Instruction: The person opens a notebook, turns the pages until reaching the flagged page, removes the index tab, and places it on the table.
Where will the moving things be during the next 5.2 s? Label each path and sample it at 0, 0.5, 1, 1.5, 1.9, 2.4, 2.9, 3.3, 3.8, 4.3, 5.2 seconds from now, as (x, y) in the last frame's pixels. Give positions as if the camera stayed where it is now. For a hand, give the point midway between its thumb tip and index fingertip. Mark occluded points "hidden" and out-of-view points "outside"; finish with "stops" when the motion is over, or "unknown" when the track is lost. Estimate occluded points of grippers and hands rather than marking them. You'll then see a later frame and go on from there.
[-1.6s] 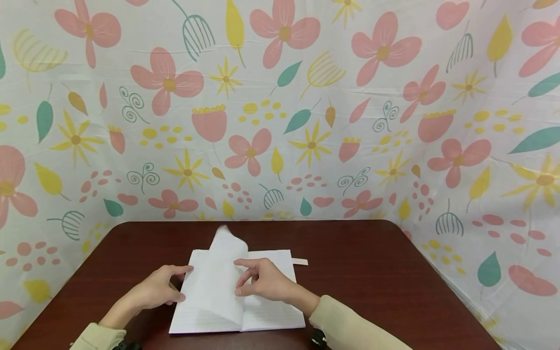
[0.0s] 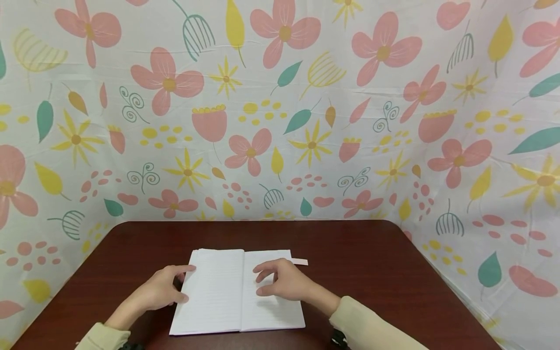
right hand: (264, 282) (292, 283) (305, 293) (305, 296) (303, 296) (302, 297) (300, 296) (298, 296) (293, 287) (294, 277) (284, 270)

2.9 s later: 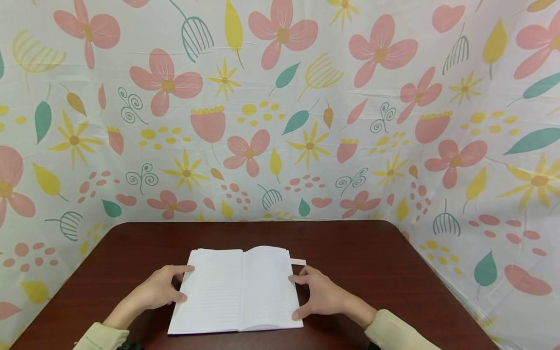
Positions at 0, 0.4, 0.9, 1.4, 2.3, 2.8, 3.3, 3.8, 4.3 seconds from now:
right hand: (299, 296) (296, 296) (292, 287) (293, 277) (283, 270) (276, 269) (268, 270) (260, 273) (253, 275)

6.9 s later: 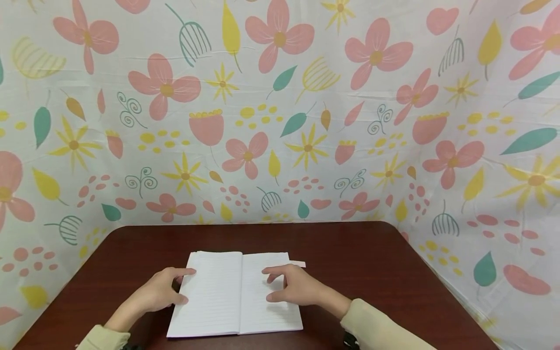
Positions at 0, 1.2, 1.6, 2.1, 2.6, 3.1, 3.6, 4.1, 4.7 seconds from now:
right hand: (273, 285) (299, 289) (300, 290) (299, 291) (298, 290) (296, 288) (292, 278) (295, 271) (286, 263)

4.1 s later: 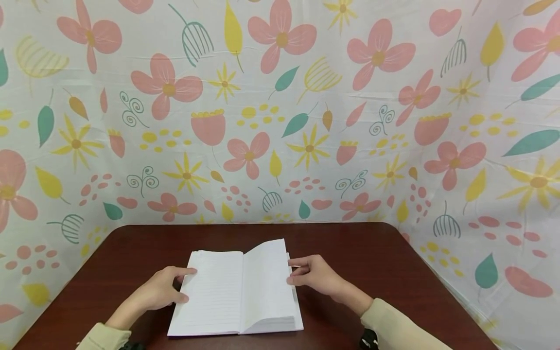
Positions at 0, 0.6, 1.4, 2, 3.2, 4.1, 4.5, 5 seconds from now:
right hand: (296, 271) (287, 263) (269, 263) (258, 266) (240, 276) (236, 283) (236, 284) (246, 278)

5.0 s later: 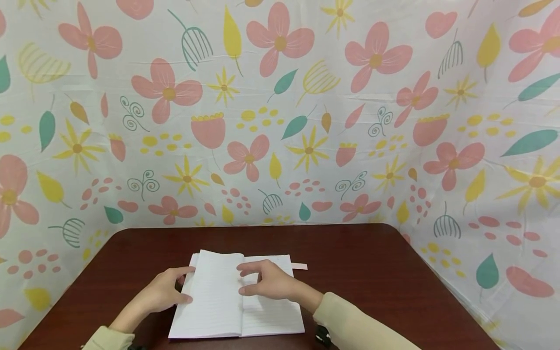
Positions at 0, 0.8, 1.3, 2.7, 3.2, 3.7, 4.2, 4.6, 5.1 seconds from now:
right hand: (247, 280) (293, 283) (302, 291) (300, 295) (297, 294) (293, 291) (292, 297) (290, 296) (288, 291)

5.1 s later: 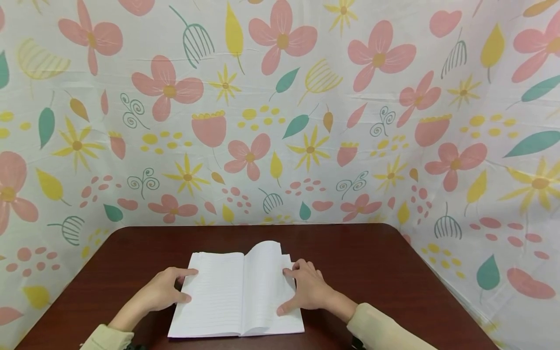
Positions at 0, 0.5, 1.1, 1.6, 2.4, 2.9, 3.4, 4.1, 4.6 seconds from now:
right hand: (289, 290) (288, 277) (287, 267) (280, 269) (264, 269) (257, 269) (249, 270) (240, 282) (240, 286)

